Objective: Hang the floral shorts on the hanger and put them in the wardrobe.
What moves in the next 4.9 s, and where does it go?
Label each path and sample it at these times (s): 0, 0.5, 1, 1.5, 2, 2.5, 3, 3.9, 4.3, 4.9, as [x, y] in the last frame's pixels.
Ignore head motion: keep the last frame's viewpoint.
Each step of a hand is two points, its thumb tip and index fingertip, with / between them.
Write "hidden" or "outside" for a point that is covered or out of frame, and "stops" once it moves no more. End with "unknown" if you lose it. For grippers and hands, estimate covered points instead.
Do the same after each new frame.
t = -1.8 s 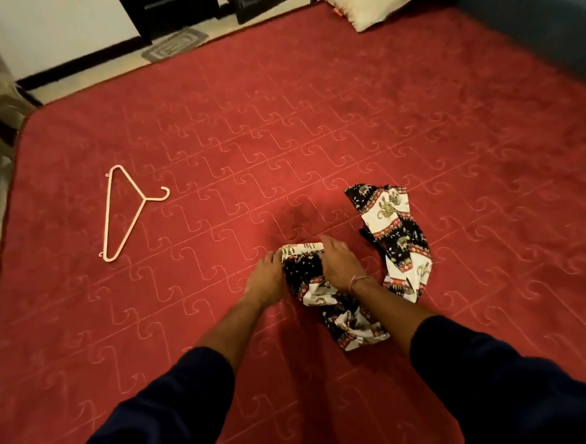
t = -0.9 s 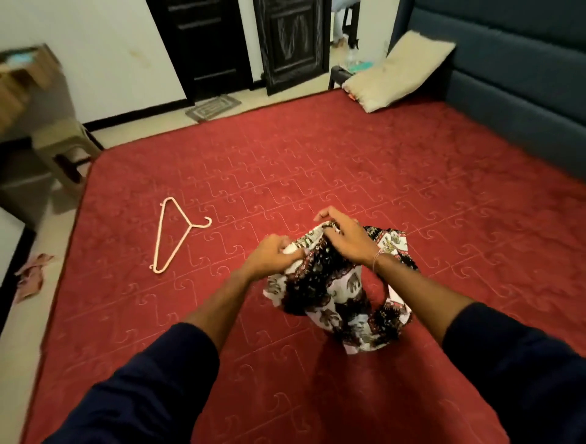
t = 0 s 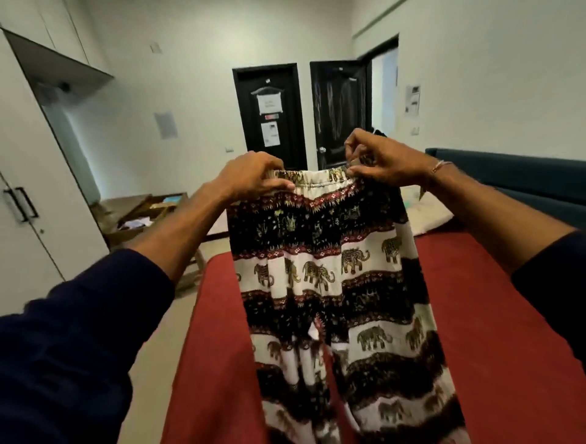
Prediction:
black and white elephant-print pants: [334, 320] [265, 301] [289, 289] [323, 269] [304, 269] [282, 278] [297, 272] [267, 275] [241, 282] [286, 277]
left hand: [296, 186]/[281, 183] [252, 138]/[243, 126] [230, 117]/[229, 115] [254, 117]/[246, 108] [258, 107]/[252, 95] [237, 117]/[245, 106] [266, 128]/[275, 127] [224, 122]/[236, 121] [220, 135]/[230, 108] [242, 107]/[241, 110]
right hand: [349, 173]/[348, 159] [335, 146]/[310, 151] [310, 111]/[296, 117] [346, 122]/[298, 126] [321, 112]/[304, 115] [320, 121]/[291, 120] [300, 119]/[302, 124] [290, 120]/[298, 122] [255, 110]/[261, 83] [251, 107]/[254, 88]

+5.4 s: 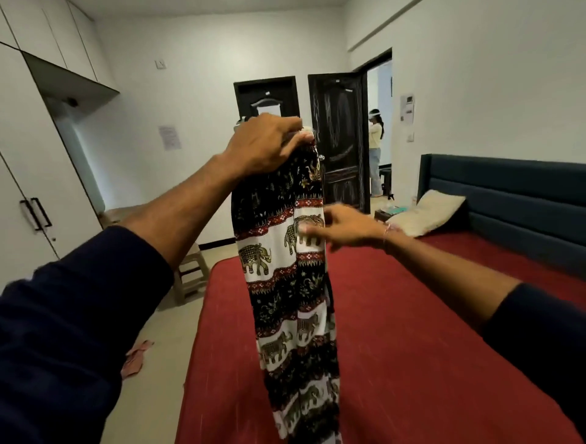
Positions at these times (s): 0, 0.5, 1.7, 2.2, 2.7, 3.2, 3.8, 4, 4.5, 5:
black and white elephant-print pants: [288, 302] [325, 332] outside outside outside outside outside outside outside outside
left hand: [311, 133]/[293, 141] [363, 127]/[335, 131] outside outside outside outside outside [302, 422]/[300, 414] [369, 423]/[366, 409] [376, 409]/[374, 410]
right hand: [301, 228]/[311, 232] [350, 302]/[352, 306] [301, 421]/[306, 418] [299, 422]/[299, 416] [297, 403]/[304, 394] [302, 406]/[305, 406] [317, 405]/[312, 400] [341, 416]/[334, 408] [398, 426]/[398, 420] [406, 420]/[408, 422]

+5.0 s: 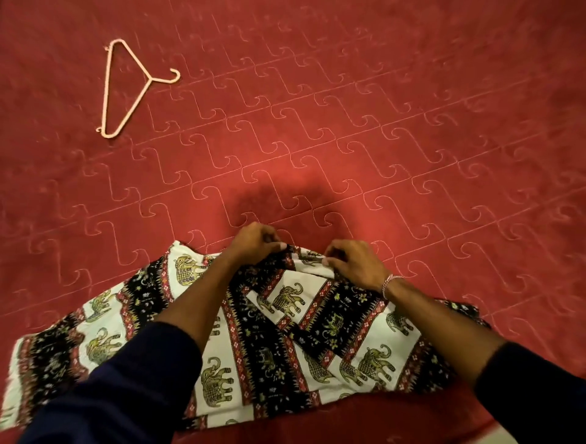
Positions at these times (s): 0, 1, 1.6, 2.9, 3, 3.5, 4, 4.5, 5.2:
black and white elephant-print pants: [256, 334] [270, 324] [279, 311] [225, 341] [223, 342] [237, 336] [250, 318] [260, 319] [261, 326]
left hand: [282, 246]/[278, 248] [345, 237]/[342, 234] [353, 226]/[348, 226] [318, 327]/[319, 320] [318, 319]/[318, 312] [317, 253]/[317, 251] [320, 231]/[317, 230] [322, 216]/[315, 215] [434, 334]/[418, 306]
right hand: [324, 259]/[327, 259] [367, 252]/[387, 230] [434, 218]/[439, 214] [371, 369]/[382, 369] [380, 355]/[390, 360] [418, 280]/[429, 278] [404, 266]/[399, 257] [442, 204]/[434, 193] [463, 305]/[485, 317]

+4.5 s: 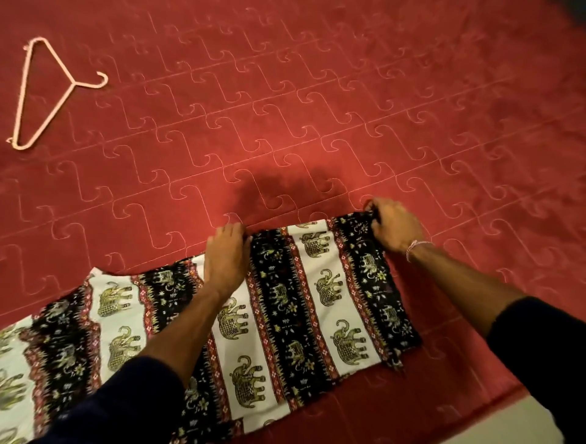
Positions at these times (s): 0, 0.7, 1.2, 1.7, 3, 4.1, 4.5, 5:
black and white elephant-print pants: [174, 352] [171, 361] [187, 370] [200, 358] [187, 367] [169, 380] [152, 380] [154, 374]
left hand: [250, 236]/[244, 234] [355, 362]/[343, 331] [398, 365]/[388, 339] [407, 379]/[400, 364] [398, 383]/[390, 373] [307, 403]/[308, 373] [248, 441]/[247, 430] outside/[202, 441]
right hand: [376, 221]/[368, 208] [389, 329]/[411, 341] [410, 354]/[413, 357] [441, 379]/[436, 369] [447, 360]/[448, 360] [341, 401]/[344, 385] [300, 412]/[300, 405] [241, 440]/[238, 433]

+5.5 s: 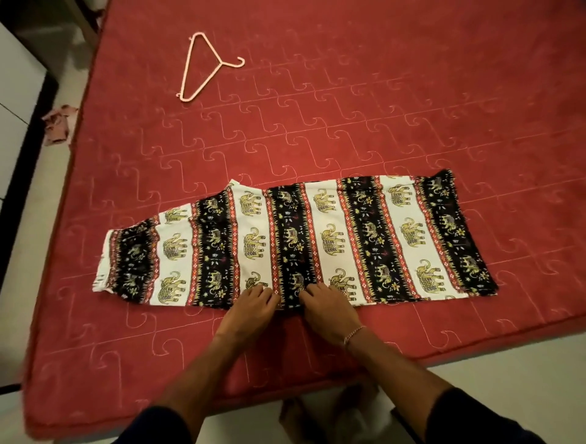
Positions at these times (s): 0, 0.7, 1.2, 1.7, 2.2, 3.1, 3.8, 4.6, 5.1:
black and white elephant-print pants: [275, 247] [277, 248] [288, 242] [287, 240] [277, 243] [279, 245] [340, 234] [378, 239] [378, 243]
left hand: [251, 324]/[263, 304] [294, 240]/[293, 232] [335, 214]/[316, 180] [334, 213]/[317, 179] [254, 198]/[246, 175] [118, 240]/[101, 258] [273, 197]/[281, 220] [394, 238]/[379, 206] [353, 211]/[331, 200]
right hand: [307, 314]/[304, 302] [332, 226]/[329, 216] [378, 190]/[387, 169] [390, 178]/[400, 162] [315, 184]/[328, 168] [203, 244]/[227, 202] [279, 198]/[276, 214] [449, 204]/[449, 205] [462, 210]/[468, 213]

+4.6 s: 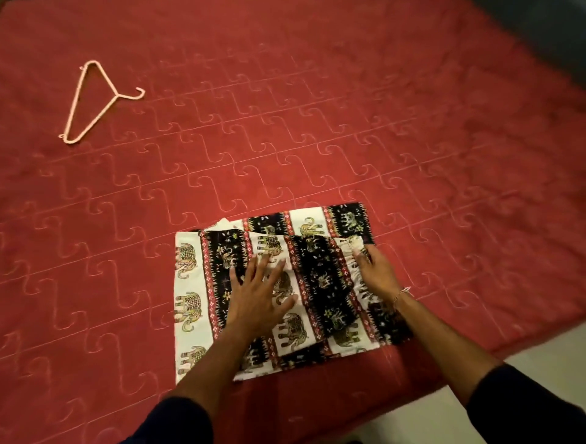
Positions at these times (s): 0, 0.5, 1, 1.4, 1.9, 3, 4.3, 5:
black and white elephant-print pants: [284, 293] [282, 297] [290, 295] [266, 295] [204, 313] [222, 322] [217, 314] [217, 314]
pale pink plastic hanger: [95, 99] [95, 99] [95, 99] [95, 99] [95, 99] [95, 99] [84, 114] [99, 169]
left hand: [295, 294]/[281, 256] [254, 263]/[232, 251] [183, 280]/[180, 294] [129, 287]/[134, 297] [7, 330]/[13, 339] [26, 257]/[14, 257] [69, 210]/[45, 165] [58, 213]/[38, 210]
right hand: [353, 247]/[359, 243] [370, 249]/[381, 247] [359, 243]/[369, 248] [321, 244]/[330, 248] [214, 262]/[234, 263] [188, 205]/[203, 195] [62, 176]/[71, 152] [74, 207]/[90, 203]

